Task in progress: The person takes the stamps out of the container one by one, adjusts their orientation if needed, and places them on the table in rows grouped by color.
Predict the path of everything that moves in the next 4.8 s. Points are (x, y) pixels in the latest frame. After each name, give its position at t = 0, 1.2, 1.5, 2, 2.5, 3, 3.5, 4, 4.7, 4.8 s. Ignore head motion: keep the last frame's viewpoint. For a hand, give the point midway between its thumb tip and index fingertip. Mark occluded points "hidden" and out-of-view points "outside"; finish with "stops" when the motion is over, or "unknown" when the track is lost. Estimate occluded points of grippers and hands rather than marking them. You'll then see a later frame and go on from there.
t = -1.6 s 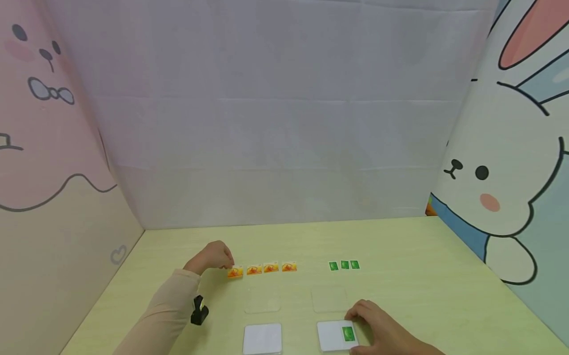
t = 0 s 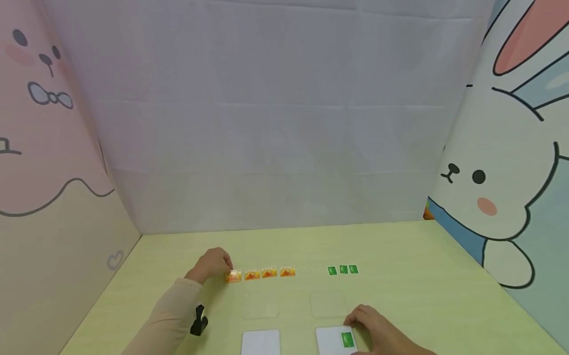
left hand: (228, 272) (226, 272) (227, 271) (232, 275) (233, 280) (237, 287) (249, 298) (255, 304) (271, 315) (273, 317)

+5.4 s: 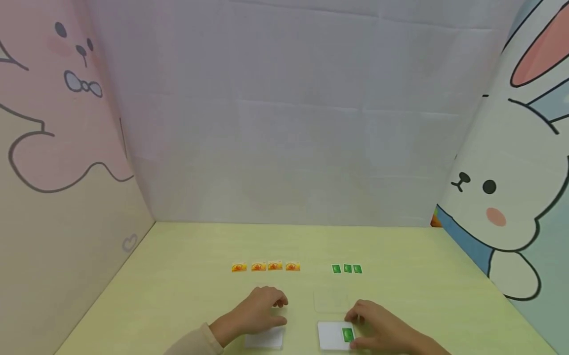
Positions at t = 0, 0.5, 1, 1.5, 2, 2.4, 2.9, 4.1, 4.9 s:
left hand: (286, 316) (297, 323) (309, 330) (316, 334) (319, 335) (322, 336) stops

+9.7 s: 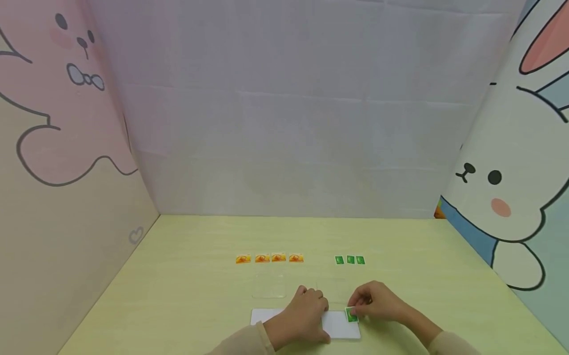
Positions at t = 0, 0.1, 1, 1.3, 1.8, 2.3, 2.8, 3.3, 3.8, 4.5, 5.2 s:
green stamp with white border: (351, 315) (351, 314) (353, 318) (353, 318) (354, 317) (353, 315) (352, 315) (352, 311) (351, 308) (351, 302) (349, 296)
right hand: (348, 311) (348, 311) (352, 313) (352, 312) (353, 311) (352, 311) (350, 308) (350, 305) (350, 301) (349, 297) (348, 290)

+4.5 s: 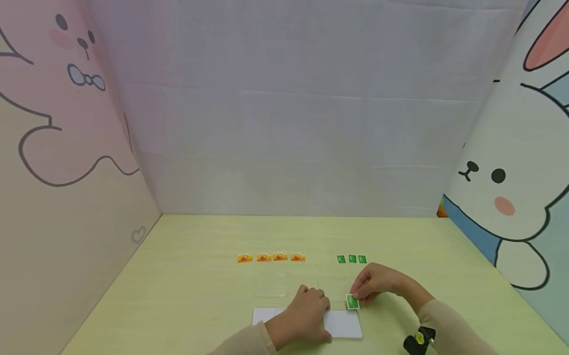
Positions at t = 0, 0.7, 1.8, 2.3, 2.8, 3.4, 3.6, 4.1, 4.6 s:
green stamp with white border: (353, 302) (351, 295) (346, 287) (345, 284) (345, 281) (343, 279) (342, 278) (340, 275) (338, 273)
right hand: (351, 296) (350, 290) (346, 283) (344, 280) (344, 277) (341, 274) (341, 274) (340, 271) (338, 270)

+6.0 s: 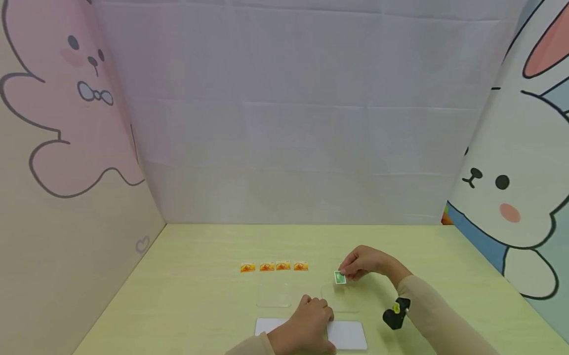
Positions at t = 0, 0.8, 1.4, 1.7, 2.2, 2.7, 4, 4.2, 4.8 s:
green stamp with white border: (340, 278) (338, 277) (338, 277) (339, 275) (338, 273) (337, 271) (336, 269) stops

